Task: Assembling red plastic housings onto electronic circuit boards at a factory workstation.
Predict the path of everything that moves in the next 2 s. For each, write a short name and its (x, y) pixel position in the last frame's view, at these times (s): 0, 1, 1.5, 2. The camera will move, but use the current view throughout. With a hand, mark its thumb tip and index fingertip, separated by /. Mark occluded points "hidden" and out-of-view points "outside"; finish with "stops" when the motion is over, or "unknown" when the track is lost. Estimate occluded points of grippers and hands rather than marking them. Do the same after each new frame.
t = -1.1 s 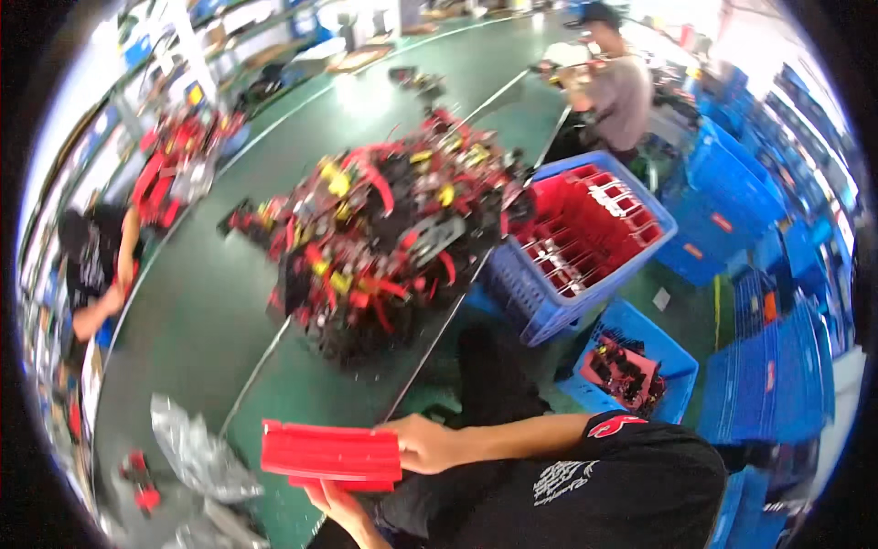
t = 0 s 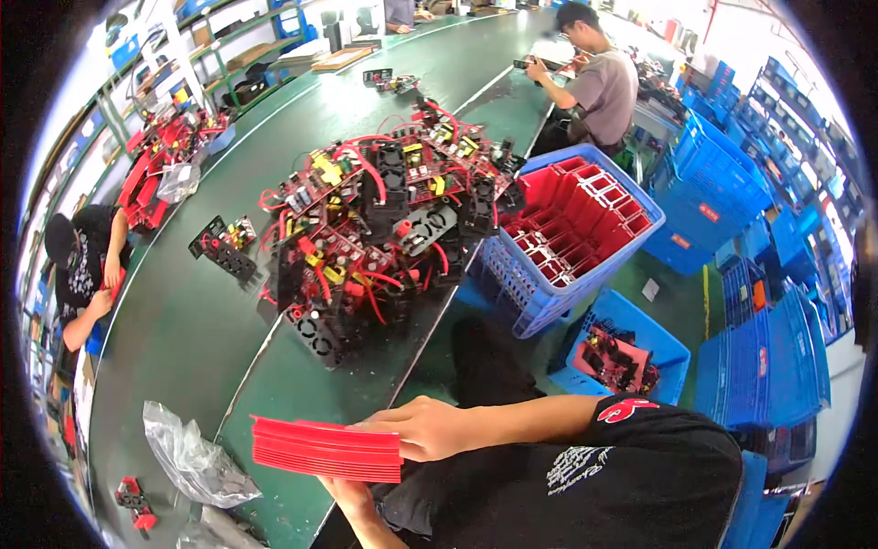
red ribbed housing: (327, 450) (362, 403) (401, 396) (404, 427)
left hand: (341, 453)/(329, 430) (293, 371)/(276, 370) (333, 369)/(323, 365) (345, 410)/(329, 402)
right hand: (389, 450)/(352, 430) (327, 342)/(321, 351) (364, 342)/(380, 347) (362, 387)/(372, 384)

